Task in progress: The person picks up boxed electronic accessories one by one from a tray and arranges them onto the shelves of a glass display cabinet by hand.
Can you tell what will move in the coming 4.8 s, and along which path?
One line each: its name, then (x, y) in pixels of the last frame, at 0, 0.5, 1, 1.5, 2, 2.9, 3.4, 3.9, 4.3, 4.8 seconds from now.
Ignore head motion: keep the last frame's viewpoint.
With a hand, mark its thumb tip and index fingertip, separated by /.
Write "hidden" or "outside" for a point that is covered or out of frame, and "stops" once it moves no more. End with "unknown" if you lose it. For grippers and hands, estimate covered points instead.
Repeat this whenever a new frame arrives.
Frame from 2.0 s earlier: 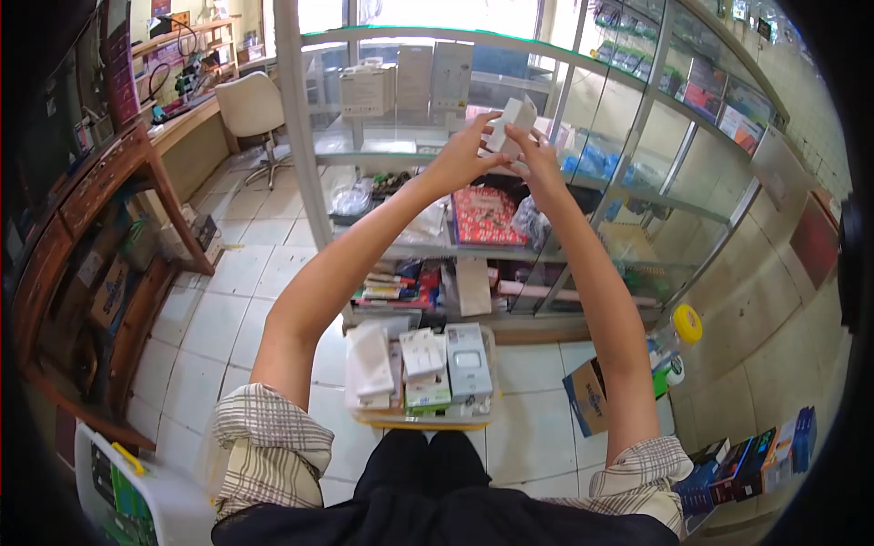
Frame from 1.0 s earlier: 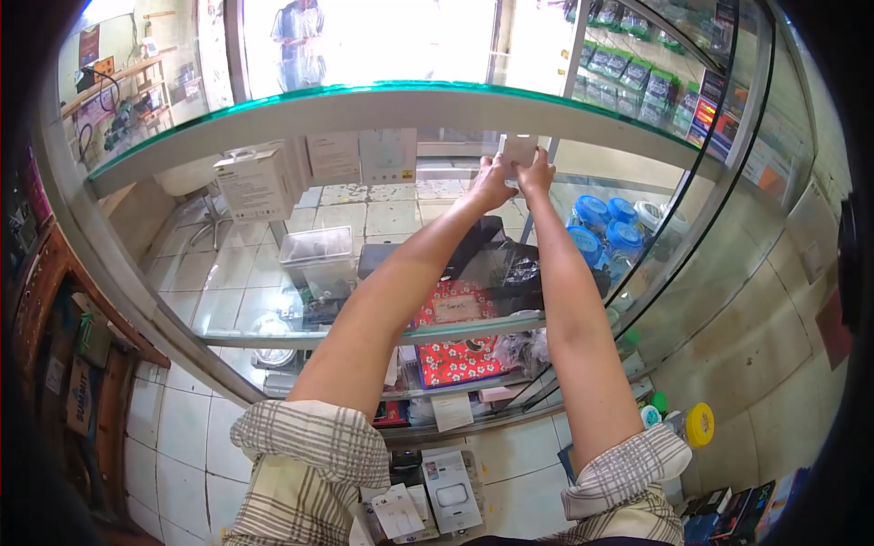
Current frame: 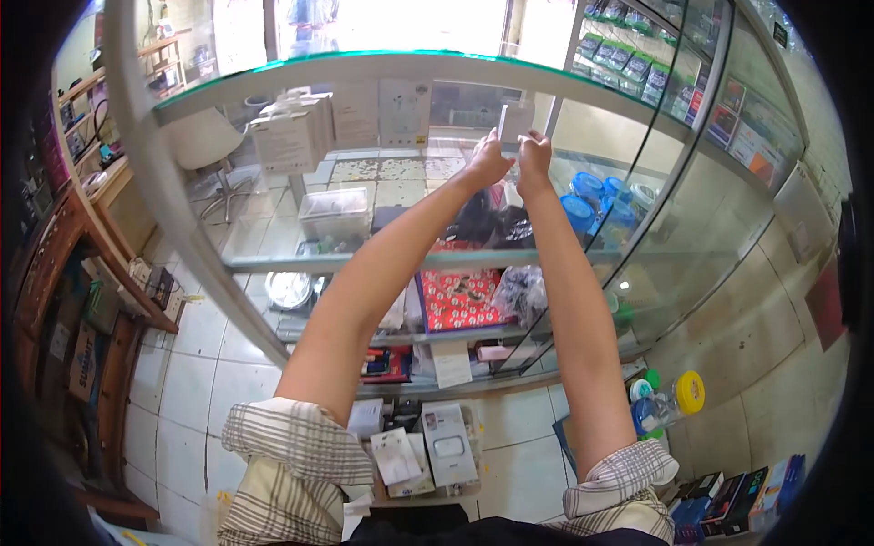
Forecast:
small white box: (395, 456) (395, 456) (407, 458) (410, 453) (512, 252) (523, 127) stops
left hand: (516, 166)/(490, 131) (426, 413)/(418, 378) (401, 485)/(400, 441) (405, 481)/(408, 436) (513, 328)/(498, 222) (520, 154)/(502, 116) (521, 153)/(498, 120) (512, 171)/(485, 140) (428, 437)/(421, 403) (417, 466)/(394, 441)
right hand: (522, 141)/(533, 133) (458, 403)/(463, 384) (415, 462)/(424, 448) (423, 464)/(430, 444) (530, 280)/(547, 237) (532, 139)/(540, 130) (529, 138)/(536, 126) (512, 139)/(513, 133) (447, 407)/(452, 389) (419, 463)/(421, 448)

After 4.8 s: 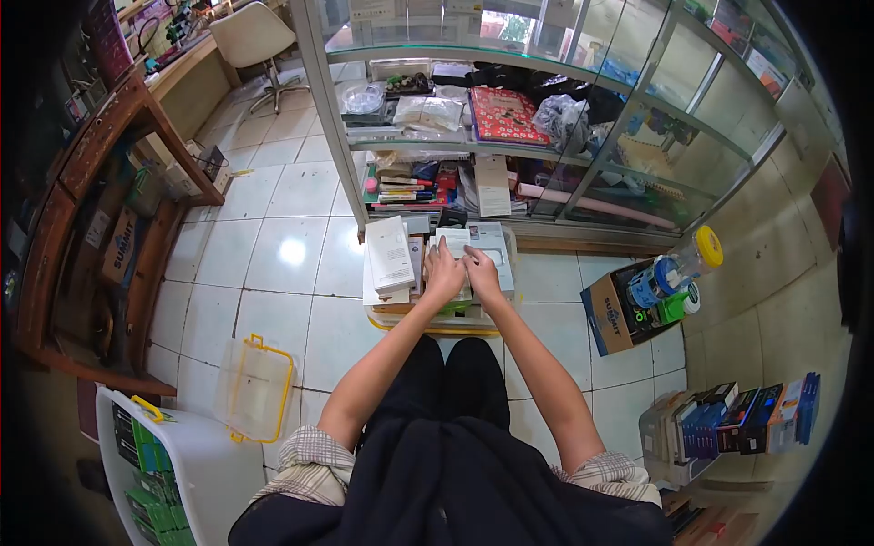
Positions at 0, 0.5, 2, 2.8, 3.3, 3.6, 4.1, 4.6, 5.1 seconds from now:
small white box: (452, 246) (497, 190) (556, 18) (561, 23) (558, 14) stops
small white box: hidden hidden (447, 253) (447, 253) (447, 253) (447, 253) (449, 249) (465, 239) (554, 133)
left hand: (460, 262)/(440, 237) (484, 196)/(463, 164) (548, 23)/(539, 6) (560, 29)/(543, 6) (551, 31)/(547, 7) (497, 92)/(497, 60) (458, 253)/(444, 231) (473, 253)/(455, 240) (547, 144)/(541, 98)
right hand: (463, 256)/(465, 248) (510, 200)/(528, 183) (558, 18)/(572, 15) (564, 23)/(577, 19) (556, 17)/(555, 12) (543, 84)/(540, 74) (463, 249)/(467, 237) (471, 246)/(481, 230) (573, 134)/(580, 79)

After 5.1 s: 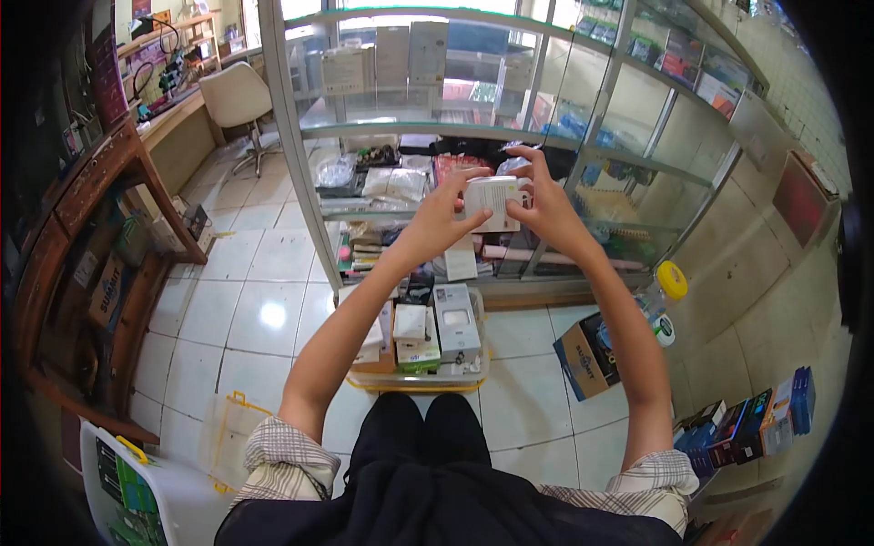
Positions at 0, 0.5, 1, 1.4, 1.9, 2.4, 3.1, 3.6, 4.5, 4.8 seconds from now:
small white box: (493, 203) (499, 79) (515, 79) (520, 81) (517, 81) (513, 76) stops
small white box: (410, 322) (410, 322) (410, 322) (410, 322) (410, 322) (410, 322) (413, 317) (420, 317) (494, 116) (498, 76)
left hand: (489, 213)/(483, 171) (494, 90)/(478, 74) (507, 79)/(499, 69) (511, 89)/(507, 79) (510, 91)/(499, 77) (462, 141)/(459, 115) (423, 329)/(404, 312) (426, 330)/(415, 318) (470, 140)/(461, 105) (483, 81)/(479, 61)
right hand: (512, 201)/(515, 149) (502, 87)/(523, 70) (524, 81)/(534, 75) (530, 86)/(537, 81) (528, 85)/(539, 80) (500, 141)/(505, 125) (427, 327)/(431, 318) (434, 330)/(436, 318) (524, 122)/(531, 112) (513, 85)/(522, 68)

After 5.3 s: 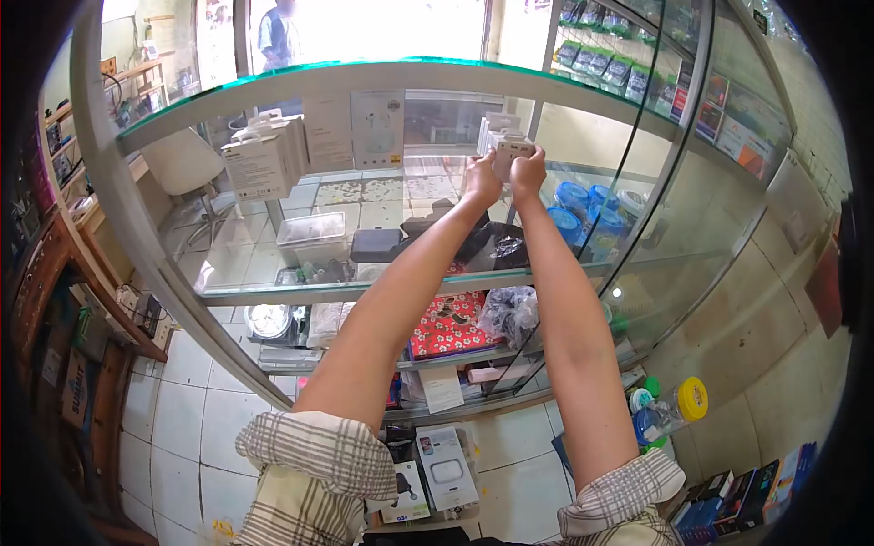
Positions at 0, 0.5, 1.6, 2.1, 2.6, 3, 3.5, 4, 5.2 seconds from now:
tall white earbuds box: (447, 468) (447, 468) (447, 468) (446, 470) (454, 502) (478, 541) (365, 332) (371, 153) (380, 131)
left hand: (490, 176)/(492, 147) (501, 184)/(495, 156) (433, 483)/(426, 461) (450, 508)/(436, 488) (457, 521)/(436, 503) outside/(430, 541) (322, 300)/(283, 245) (348, 202)/(327, 139) (368, 169)/(338, 142)
right hand: (520, 160)/(535, 143) (526, 166)/(535, 151) (482, 472)/(478, 461) (464, 494)/(473, 476) (471, 518)/(478, 503) outside/(519, 528) (411, 388)/(462, 294) (394, 156)/(408, 142) (387, 155)/(418, 116)

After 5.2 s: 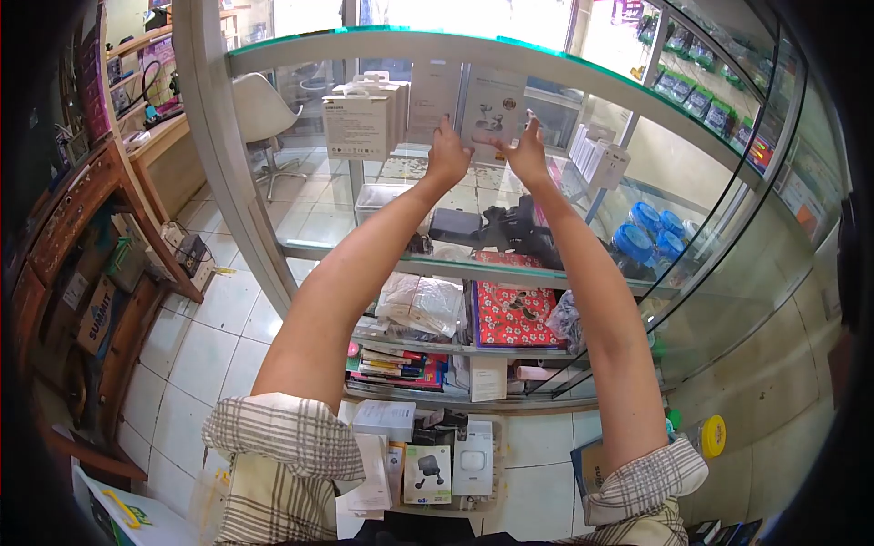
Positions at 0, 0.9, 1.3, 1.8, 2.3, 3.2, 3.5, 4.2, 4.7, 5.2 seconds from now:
medium white box: (369, 472) (369, 472) (364, 472) (367, 485) (420, 537) (445, 175) (360, 139) (333, 118) (333, 126) (333, 126)
long flat white box: (359, 478) (359, 478) (359, 478) (359, 478) (359, 478) (359, 478) (359, 478) (359, 478) (359, 478) (367, 461)
left hand: (471, 150)/(444, 117) (358, 454)/(337, 421) (359, 494)/(339, 471) (368, 503)/(340, 480) (412, 530)/(364, 486) (424, 206)/(399, 172) (347, 178)/(322, 157) (341, 170)/(322, 146) (326, 371)/(320, 336) (347, 483)/(333, 460)
right hand: (494, 140)/(530, 110) (430, 465)/(436, 447) (375, 492)/(390, 468) (383, 513)/(397, 488) outside/(465, 523) (452, 220)/(489, 164) (374, 168)/(392, 126) (346, 151)/(367, 121) (395, 362)/(407, 335) (377, 488)/(396, 462)

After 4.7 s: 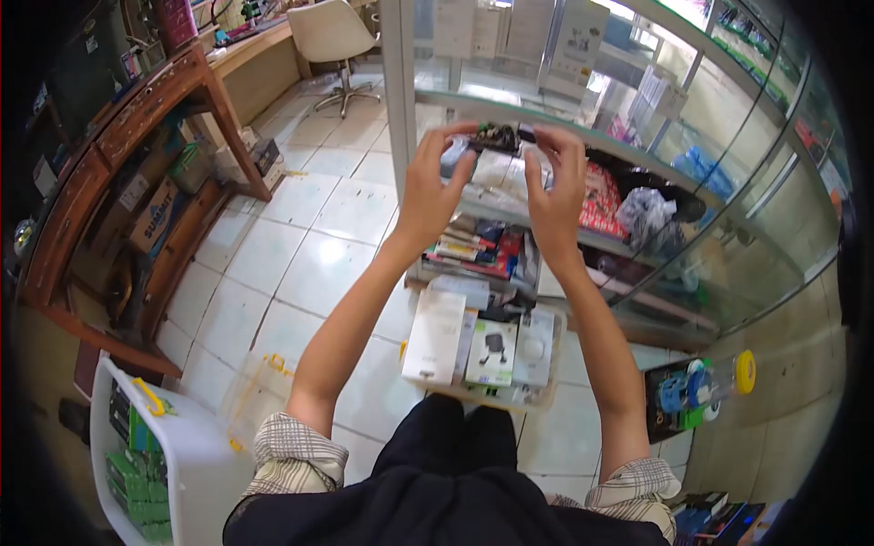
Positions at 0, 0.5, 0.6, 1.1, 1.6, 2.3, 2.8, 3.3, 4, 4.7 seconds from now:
long flat white box: (434, 336) (437, 331) (439, 331) (463, 305) (545, 189) (548, 35) (531, 28) (529, 28) (532, 27) (532, 21)
left hand: (471, 157)/(471, 129) (419, 345)/(408, 321) (419, 349)/(412, 327) (451, 342)/(421, 294) (504, 212)/(496, 180) (529, 56)/(509, 41) (525, 60)/(505, 34) (529, 67)/(525, 45) stops
right hand: (529, 155)/(541, 134) (450, 350)/(471, 326) (441, 357)/(465, 333) (494, 335)/(515, 283) (614, 171)/(640, 100) (558, 66)/(568, 53) (544, 55)/(555, 41) (537, 53)/(547, 46) (537, 50)/(539, 46) (535, 52)/(532, 44)

